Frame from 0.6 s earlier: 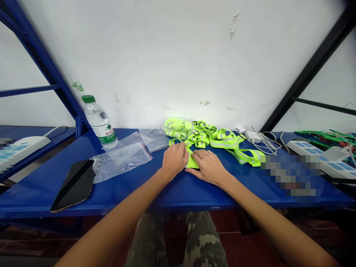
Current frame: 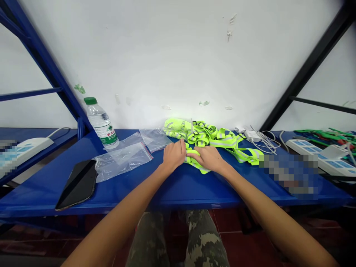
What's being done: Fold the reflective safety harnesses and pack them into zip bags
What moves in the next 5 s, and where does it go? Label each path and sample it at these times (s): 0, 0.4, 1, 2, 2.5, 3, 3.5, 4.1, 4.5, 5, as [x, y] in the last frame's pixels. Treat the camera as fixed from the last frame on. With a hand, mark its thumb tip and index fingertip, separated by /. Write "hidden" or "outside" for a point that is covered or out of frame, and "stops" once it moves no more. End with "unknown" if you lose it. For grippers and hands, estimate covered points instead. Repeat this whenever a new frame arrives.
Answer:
neon yellow reflective harness: [191, 158] [191, 158] [193, 160] [199, 157] [199, 151] [183, 144] [185, 151] [184, 157] [185, 158] [188, 147]
right hand: [188, 154]/[197, 155] [193, 144]/[196, 152] [193, 173]/[196, 154] [198, 167]/[196, 145] [207, 144]/[203, 141] [195, 145]/[197, 145] [194, 153]/[196, 148] [199, 152]/[193, 148] [186, 161]/[187, 149] [187, 150]/[190, 143]

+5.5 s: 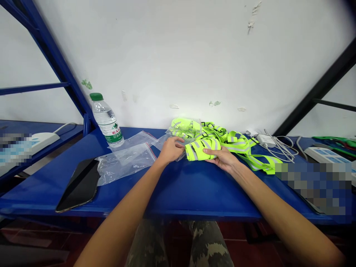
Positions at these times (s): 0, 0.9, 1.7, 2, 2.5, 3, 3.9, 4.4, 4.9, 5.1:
neon yellow reflective harness: [202, 149] [207, 148] [204, 148] [197, 150] [189, 147] [185, 143] [182, 148] stops
clear zip bag: [170, 143] [169, 144] [172, 149] [170, 150] [176, 145] [184, 143] [185, 150] stops
left hand: [185, 151]/[184, 143] [197, 149]/[195, 137] [195, 146]/[196, 138] [194, 144]/[194, 137] [200, 148]/[202, 141] [208, 154]/[211, 148] [204, 150]/[203, 141] [203, 151]/[200, 148] [201, 151]/[199, 147] [201, 150]/[199, 144]
right hand: [203, 151]/[205, 145] [201, 149]/[208, 144] [197, 152]/[202, 145] [198, 152]/[198, 150] [200, 153]/[200, 150] [200, 155]/[201, 152] [199, 158]/[201, 157] [207, 152]/[205, 145] [206, 148]/[201, 146] [208, 146]/[203, 144]

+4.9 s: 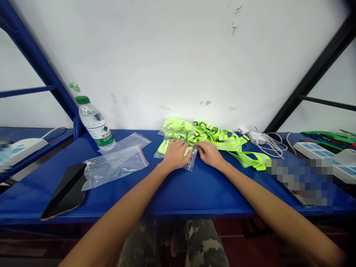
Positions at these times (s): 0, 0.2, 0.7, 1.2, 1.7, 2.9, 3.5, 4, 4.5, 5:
neon yellow reflective harness: [175, 150] [175, 148] [175, 146] [173, 142] [177, 146] [175, 149] stops
clear zip bag: [176, 151] [176, 150] [176, 147] [174, 143] [177, 145] [176, 149] stops
left hand: [192, 151]/[190, 146] [191, 149]/[190, 144] [190, 144]/[186, 133] [186, 138]/[177, 127] [195, 147]/[187, 132] [199, 143]/[187, 143] [197, 139]/[186, 142] [197, 135]/[186, 139] [193, 135]/[186, 138] [191, 134]/[184, 135]
right hand: [198, 147]/[192, 146] [199, 145]/[194, 144] [195, 145]/[194, 139] [191, 151]/[192, 138] [197, 146]/[196, 137] [190, 151]/[192, 155] [187, 156]/[189, 155] [189, 156]/[191, 154] [193, 154]/[196, 153] [194, 153]/[196, 148]

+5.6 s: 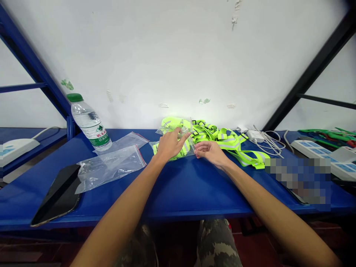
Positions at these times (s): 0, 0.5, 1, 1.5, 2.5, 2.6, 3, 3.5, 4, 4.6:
neon yellow reflective harness: [174, 149] [174, 150] [174, 150] [175, 150] [176, 151] [176, 151] [177, 152] [177, 153] [178, 153] [180, 154]
clear zip bag: [174, 149] [174, 150] [174, 150] [175, 150] [177, 151] [178, 151] [178, 152] [178, 153] [179, 153] [181, 154]
left hand: [190, 134]/[181, 132] [191, 135]/[182, 133] [192, 136]/[183, 134] [191, 135]/[187, 137] [193, 138]/[189, 136] [194, 138]/[190, 137] [191, 137]/[189, 139] [192, 138]/[190, 141] [194, 140]/[192, 142] [196, 143]/[193, 136]
right hand: [192, 154]/[195, 149] [191, 152]/[195, 147] [190, 151]/[195, 146] [191, 152]/[196, 145] [191, 148]/[197, 143] [191, 148]/[197, 144] [191, 147]/[194, 148] [192, 147]/[194, 148] [194, 144]/[194, 145] [196, 141]/[197, 143]

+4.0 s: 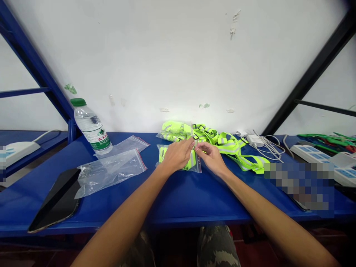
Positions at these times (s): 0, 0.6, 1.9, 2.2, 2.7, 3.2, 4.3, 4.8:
neon yellow reflective harness: [179, 158] [181, 159] [187, 163] [188, 165] [181, 160] [172, 148] [149, 131] [153, 128]
clear zip bag: [180, 158] [182, 159] [187, 161] [188, 163] [180, 159] [171, 148] [148, 130] [153, 127]
clear zip bag: [112, 171] [112, 171] [112, 171] [112, 171] [112, 171] [107, 170] [114, 170] [129, 164]
clear zip bag: [126, 147] [126, 147] [126, 147] [126, 147] [126, 147] [124, 150] [120, 153] [132, 151]
left hand: [194, 144]/[192, 147] [197, 148]/[194, 141] [188, 145]/[184, 152] [189, 145]/[185, 155] [180, 141]/[178, 147] [153, 155]/[150, 147] [165, 153]/[161, 152] [171, 150]/[170, 151]
right hand: [194, 149]/[195, 150] [197, 146]/[197, 148] [190, 151]/[193, 146] [191, 151]/[191, 152] [182, 171]/[184, 152] [183, 152]/[182, 146] [156, 134]/[152, 129] [182, 149]/[176, 141]

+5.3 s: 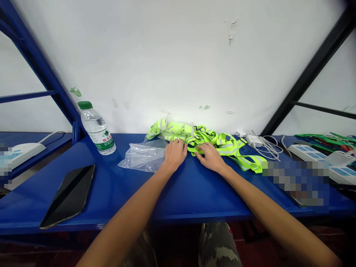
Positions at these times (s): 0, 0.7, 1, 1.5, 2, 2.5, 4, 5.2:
neon yellow reflective harness: [201, 139] [189, 142] [181, 139] [190, 142] [197, 150] [202, 153] [194, 141] [192, 158]
left hand: [186, 145]/[183, 145] [171, 133]/[176, 135] [153, 126]/[160, 127] [158, 126]/[163, 128] [168, 132]/[169, 137] [190, 161]/[196, 150] [153, 128]/[156, 133] unknown
right hand: [195, 154]/[195, 150] [202, 148]/[201, 148] [204, 148]/[207, 136] [216, 136]/[216, 134] [235, 131]/[232, 133] [217, 142]/[223, 129] [236, 139]/[228, 133] [204, 145]/[196, 150]

